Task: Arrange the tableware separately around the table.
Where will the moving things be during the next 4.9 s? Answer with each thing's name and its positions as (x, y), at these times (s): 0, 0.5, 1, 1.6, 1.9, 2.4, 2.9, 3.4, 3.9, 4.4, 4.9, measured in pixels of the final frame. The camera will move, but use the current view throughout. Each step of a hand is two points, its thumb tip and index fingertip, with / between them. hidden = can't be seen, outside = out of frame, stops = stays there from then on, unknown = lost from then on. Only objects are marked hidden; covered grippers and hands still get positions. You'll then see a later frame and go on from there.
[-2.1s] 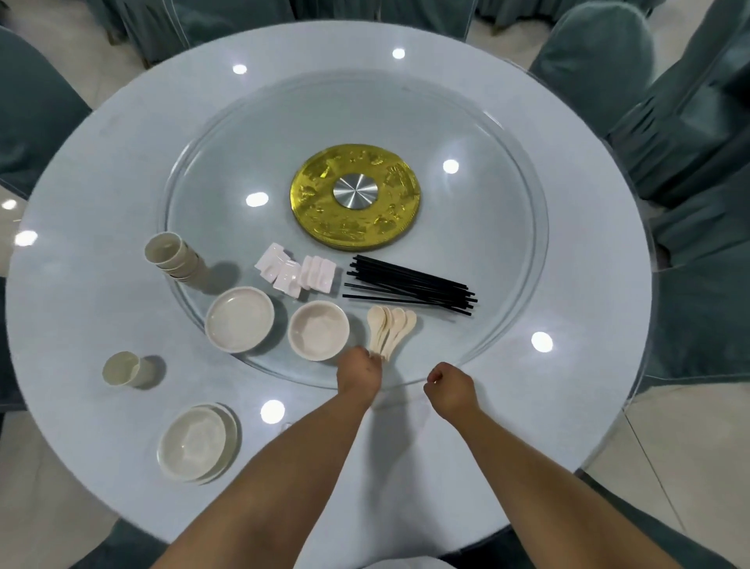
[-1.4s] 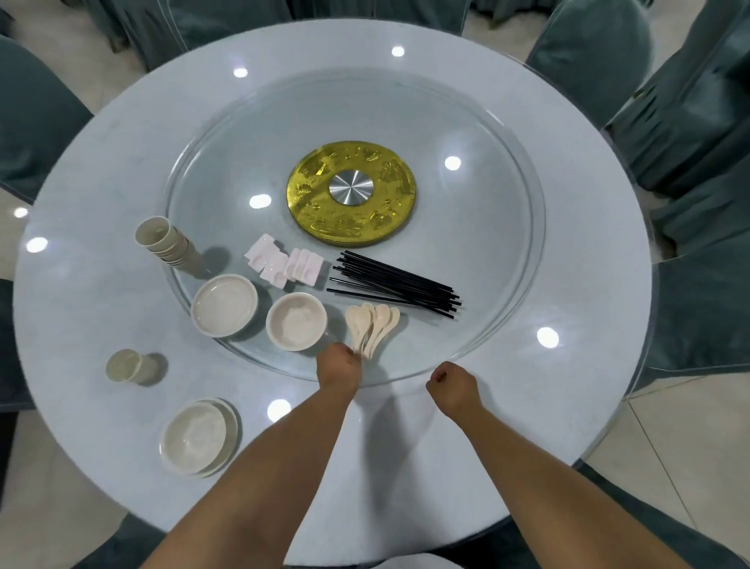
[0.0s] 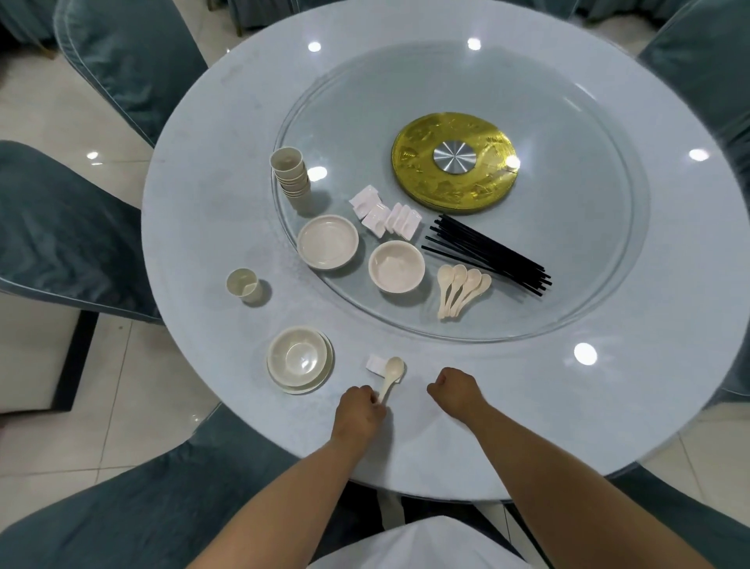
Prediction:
black chopstick: hidden hidden hidden hidden hidden hidden hidden (457, 259) (410, 302) (375, 327) (403, 332)
black chopstick: hidden hidden hidden hidden hidden hidden hidden (468, 271) (433, 295) (438, 329) (409, 334)
left hand: (377, 406)/(374, 413) (405, 356)/(397, 364) (456, 274)/(455, 285) (448, 237)/(452, 246) (454, 240)/(456, 250) (457, 242)/(458, 256) (443, 247)/(450, 254) (447, 243)/(448, 252) (397, 275)/(403, 284) (380, 290)/(382, 295) (399, 301)/(404, 305)
right hand: (433, 384)/(441, 388) (455, 345)/(462, 356) (508, 283)/(515, 295) (521, 269)/(513, 262) (520, 270)/(508, 260) (517, 272)/(510, 261) (527, 265)/(520, 260) (472, 286)/(474, 290) (435, 308)/(434, 309) (430, 299)/(423, 297) (402, 311)/(397, 310)

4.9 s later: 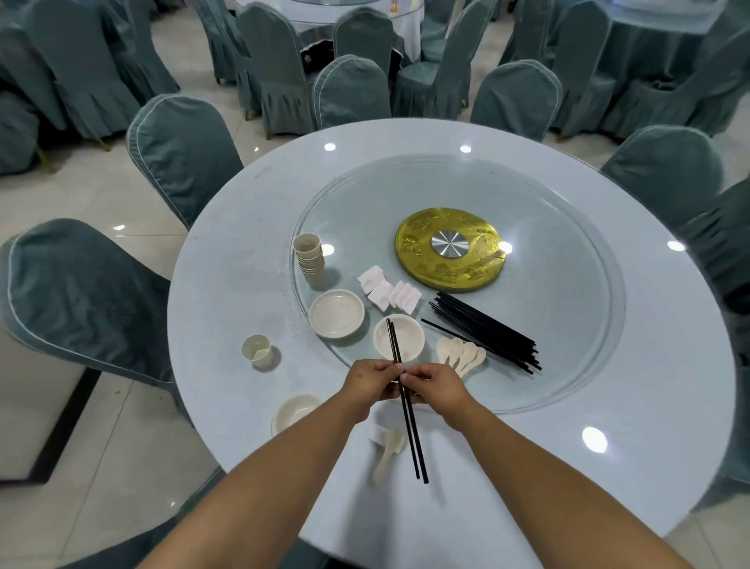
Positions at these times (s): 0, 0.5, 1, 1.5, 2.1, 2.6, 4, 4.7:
black chopstick: (403, 399) (403, 387) (391, 391) (385, 377) (422, 365) (422, 384) (348, 466) (352, 468)
black chopstick: (409, 401) (406, 386) (395, 388) (424, 364) (443, 373) (426, 382) (350, 467) (355, 468)
left hand: (400, 368)/(405, 373) (389, 360)/(390, 363) (376, 358)/(373, 361) (378, 348)/(379, 349) (415, 344)/(413, 346) (370, 358)/(368, 363) (335, 489)/(340, 489) (340, 488)/(338, 485)
right hand: (403, 378)/(398, 377) (404, 388)/(402, 394) (386, 387)/(383, 394) (415, 360)/(409, 350) (435, 367)/(437, 378) (420, 385)/(413, 396) (446, 425)/(455, 441) (452, 428)/(460, 443)

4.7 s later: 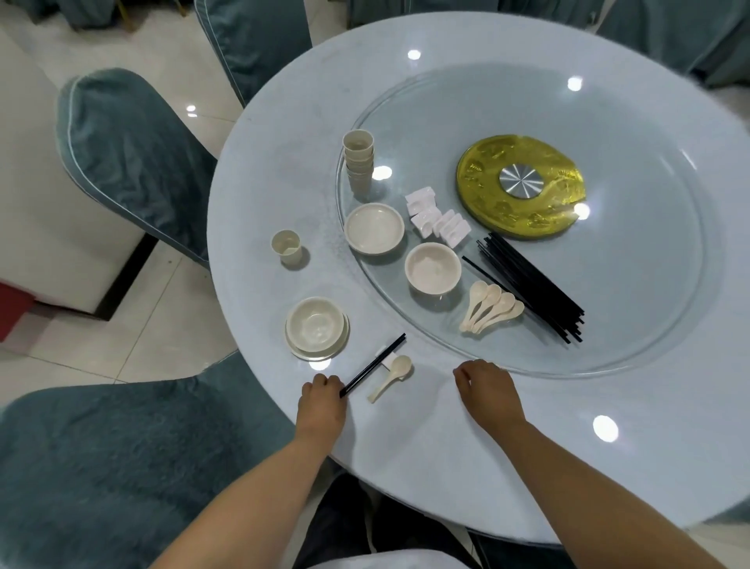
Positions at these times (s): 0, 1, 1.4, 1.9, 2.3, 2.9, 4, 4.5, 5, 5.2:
small cream cup: (287, 246) (287, 238) (301, 253) (306, 259) (309, 265) stops
small cream cup: (357, 143) (357, 143) (357, 143) (357, 143) (360, 142) (360, 143) (529, 354) (499, 403) stops
left hand: (338, 392)/(337, 389) (294, 249)/(282, 219) (303, 265)/(304, 240) (338, 255)/(326, 226) (364, 163)/(350, 147) (366, 144)/(349, 130) (549, 386)/(533, 337) (505, 430)/(506, 391) (466, 318)/(460, 297) (416, 239)/(407, 243)
right hand: (462, 371)/(466, 387) (398, 282)/(402, 295) (378, 280)/(382, 292) (394, 265)/(398, 278) (428, 230)/(428, 242) (436, 223)/(433, 230) (558, 358)/(538, 358) (528, 405)/(510, 406) (528, 314)/(515, 324) (490, 262)/(478, 272)

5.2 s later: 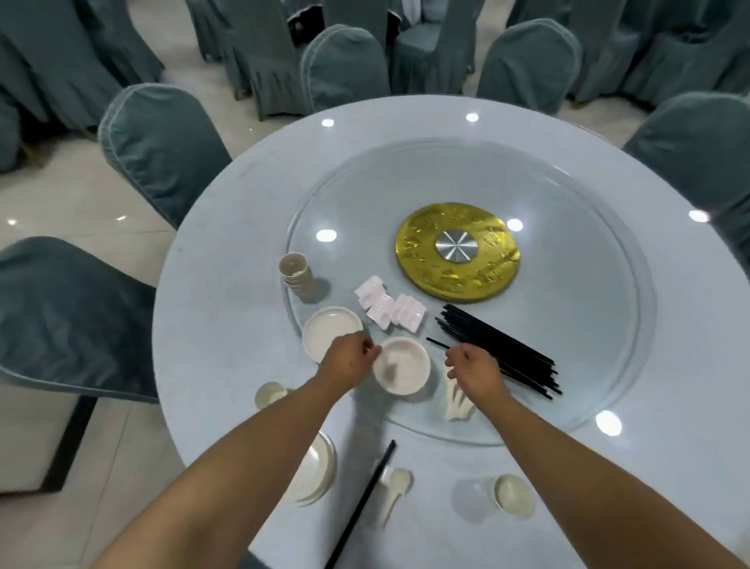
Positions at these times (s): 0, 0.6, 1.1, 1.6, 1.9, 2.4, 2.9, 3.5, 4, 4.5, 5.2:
small white plate: (330, 332) (334, 336) (332, 336) (335, 337) (335, 338) (321, 334) (442, 362) (595, 429) (601, 437) (580, 433) (481, 359)
small white plate: hidden hidden hidden hidden hidden hidden (441, 363) (593, 431) (602, 439) (582, 435) (484, 389)
left hand: (377, 348)/(370, 353) (308, 335)/(302, 337) (295, 334)/(296, 335) (307, 345)/(304, 344) (305, 346)/(300, 344) (287, 340)/(289, 341) (411, 360)/(408, 359) (575, 412)/(571, 411) (575, 421)/(576, 418) (551, 420)/(549, 416) (454, 360)/(459, 352)
right hand: (454, 353)/(446, 365) (432, 340)/(423, 350) (433, 342)/(423, 351) (451, 356)/(439, 362) (448, 360)/(436, 366) (438, 364)/(425, 372) (478, 377)/(481, 371) (659, 470)/(650, 467) (672, 472)/(659, 469) (648, 462)/(637, 461) (528, 373)/(519, 373)

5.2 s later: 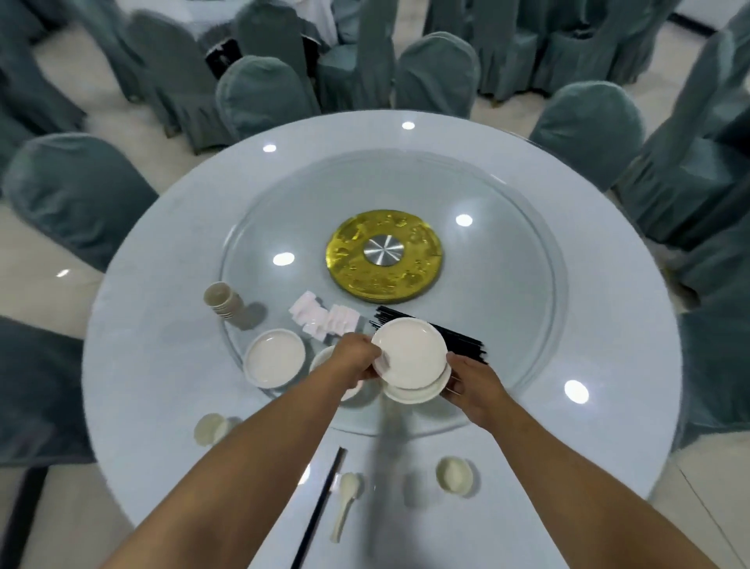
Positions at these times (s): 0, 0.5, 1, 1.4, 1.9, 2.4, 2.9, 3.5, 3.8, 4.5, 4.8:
small white plate: (409, 352) (271, 342) (276, 357) stops
small white plate: (416, 380) (361, 340) (406, 344) (460, 346) (576, 438) (552, 460) stops
small white bowl: (329, 370) (329, 370) (329, 370) (329, 370) (329, 370) (329, 370) (329, 370) (337, 372) (336, 372) (386, 356) (494, 378)
left hand: (379, 358)/(381, 349) (240, 352)/(236, 348) (248, 351)/(246, 355) (379, 336)/(379, 349) (514, 392)/(502, 407) (510, 404)/(503, 413) (394, 359)/(394, 364) (311, 369)/(311, 368) (309, 362)/(313, 366) (356, 343)/(362, 344) (451, 357)/(455, 367)
right hand: (447, 357)/(441, 359) (391, 349)/(387, 350) (434, 354)/(432, 352) (489, 368)/(488, 364) (608, 474)/(605, 468) (590, 489)/(583, 499) (472, 391)/(468, 399) (367, 381)/(365, 371) (364, 377)/(359, 386) (419, 362)/(412, 357) (526, 398)/(520, 392)

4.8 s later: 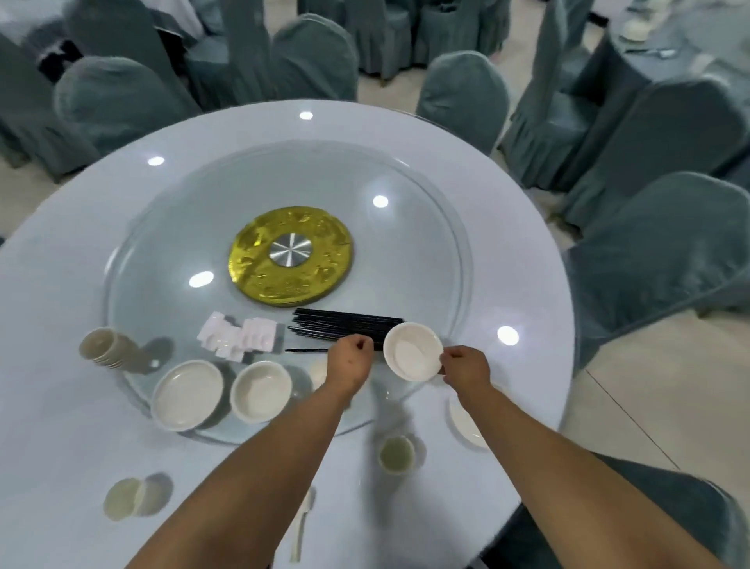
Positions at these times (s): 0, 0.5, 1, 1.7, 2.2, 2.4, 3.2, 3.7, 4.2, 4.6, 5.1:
small white bowl: (412, 352) (493, 394) (490, 407) (486, 402) stops
white chopstick rest: hidden hidden hidden hidden hidden hidden (274, 324) (347, 315) (478, 338) (498, 353) (496, 346)
left hand: (368, 343)/(375, 351) (476, 383)/(470, 385) (462, 391)/(467, 401) (392, 360)/(395, 370) (260, 357)/(268, 367) (227, 352)/(235, 360) (266, 331)/(264, 336) (354, 328)/(350, 332) (433, 338)/(429, 338) (438, 337)/(443, 325) (433, 341)/(445, 324)
right hand: (445, 362)/(438, 358) (524, 408)/(516, 401) (519, 421)/(514, 417) (496, 374)/(500, 388) (359, 339)/(359, 351) (322, 335)/(322, 346) (329, 333)/(325, 343) (363, 332)/(357, 335) (496, 342)/(495, 343) (515, 346)/(510, 344) (510, 336)/(508, 335)

